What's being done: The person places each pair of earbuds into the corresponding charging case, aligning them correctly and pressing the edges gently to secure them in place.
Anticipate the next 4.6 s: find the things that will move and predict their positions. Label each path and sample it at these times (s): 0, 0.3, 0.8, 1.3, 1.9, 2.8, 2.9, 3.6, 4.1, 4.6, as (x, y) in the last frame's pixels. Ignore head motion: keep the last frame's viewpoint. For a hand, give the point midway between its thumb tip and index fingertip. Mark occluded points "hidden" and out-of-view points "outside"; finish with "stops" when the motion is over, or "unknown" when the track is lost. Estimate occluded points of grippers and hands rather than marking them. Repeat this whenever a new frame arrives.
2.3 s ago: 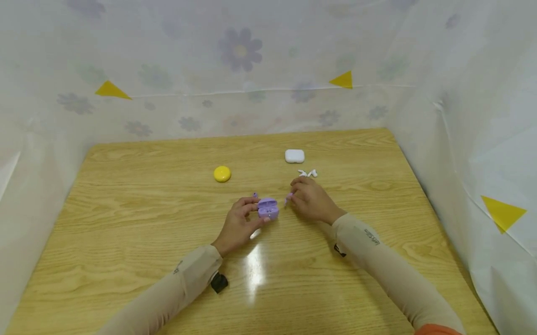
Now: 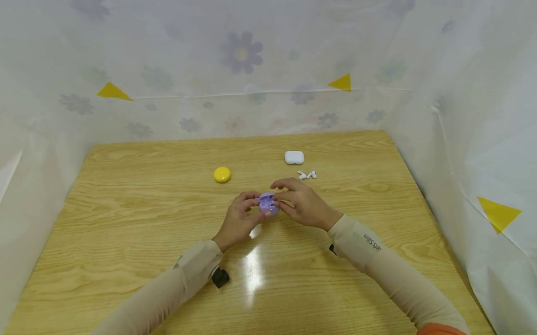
purple charging case: (268, 204) (268, 204) (267, 203) (256, 201) (239, 198) (240, 198) (240, 198) (245, 198) (248, 198) (251, 198)
purple earbud: (255, 197) (255, 197) (255, 197) (255, 197) (255, 197) hidden hidden (266, 197) (270, 185) (262, 185)
left hand: (271, 210) (271, 210) (269, 210) (258, 207) (240, 204) (242, 203) (242, 203) (246, 203) (250, 204) (253, 204)
right hand: (276, 203) (276, 203) (281, 186) (276, 187) (265, 191) (258, 196) (259, 196) (267, 196) (271, 185) (263, 186)

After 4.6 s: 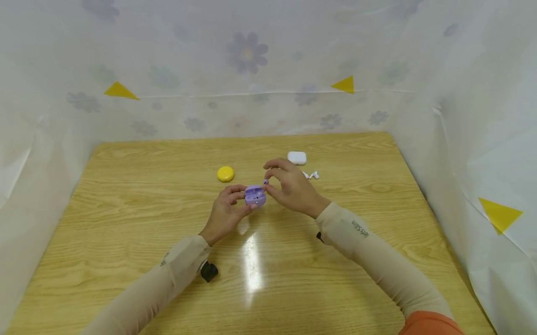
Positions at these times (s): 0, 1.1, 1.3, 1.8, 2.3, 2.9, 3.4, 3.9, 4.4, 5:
purple charging case: (255, 196) (257, 198) (256, 198) (254, 197) (258, 194) (260, 195) (260, 195) (261, 195) (267, 188) (267, 181)
purple earbud: (266, 183) (257, 192) (256, 193) hidden hidden hidden hidden hidden hidden hidden
left hand: (256, 202) (261, 203) (261, 203) (261, 202) (260, 201) (262, 200) (262, 200) (262, 199) (261, 195) (263, 213)
right hand: (267, 184) (259, 194) (258, 195) (257, 198) (262, 187) (264, 195) (264, 197) (265, 196) (270, 189) (270, 182)

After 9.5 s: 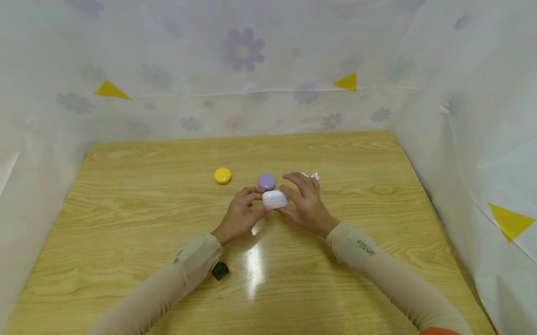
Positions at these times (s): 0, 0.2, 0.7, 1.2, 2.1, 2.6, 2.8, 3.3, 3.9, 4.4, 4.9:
right hand: (280, 199) (281, 201) (286, 198) (282, 200) (287, 196) (306, 169) (310, 166) (308, 180) (307, 183) stops

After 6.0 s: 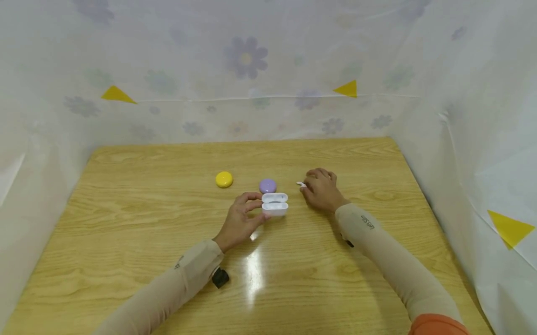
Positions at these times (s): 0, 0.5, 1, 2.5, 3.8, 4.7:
white earbud: (301, 184) (302, 185) (302, 188) (289, 179) (267, 204) (268, 205)
right hand: (305, 187) (306, 188) (306, 186) (292, 182) (269, 206) (268, 209)

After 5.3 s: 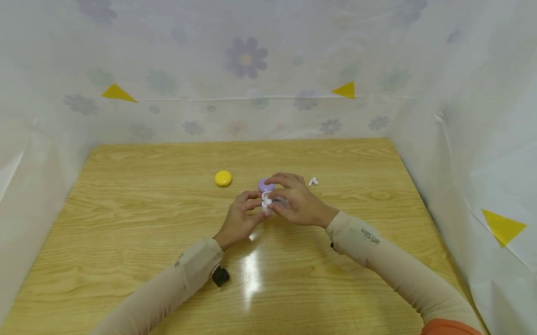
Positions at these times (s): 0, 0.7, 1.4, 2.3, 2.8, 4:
white earbud: (267, 202) (265, 201) (265, 198) (264, 201) (265, 200) (277, 189)
right hand: (271, 204) (268, 201) (267, 200) (267, 200) (268, 201) (281, 190)

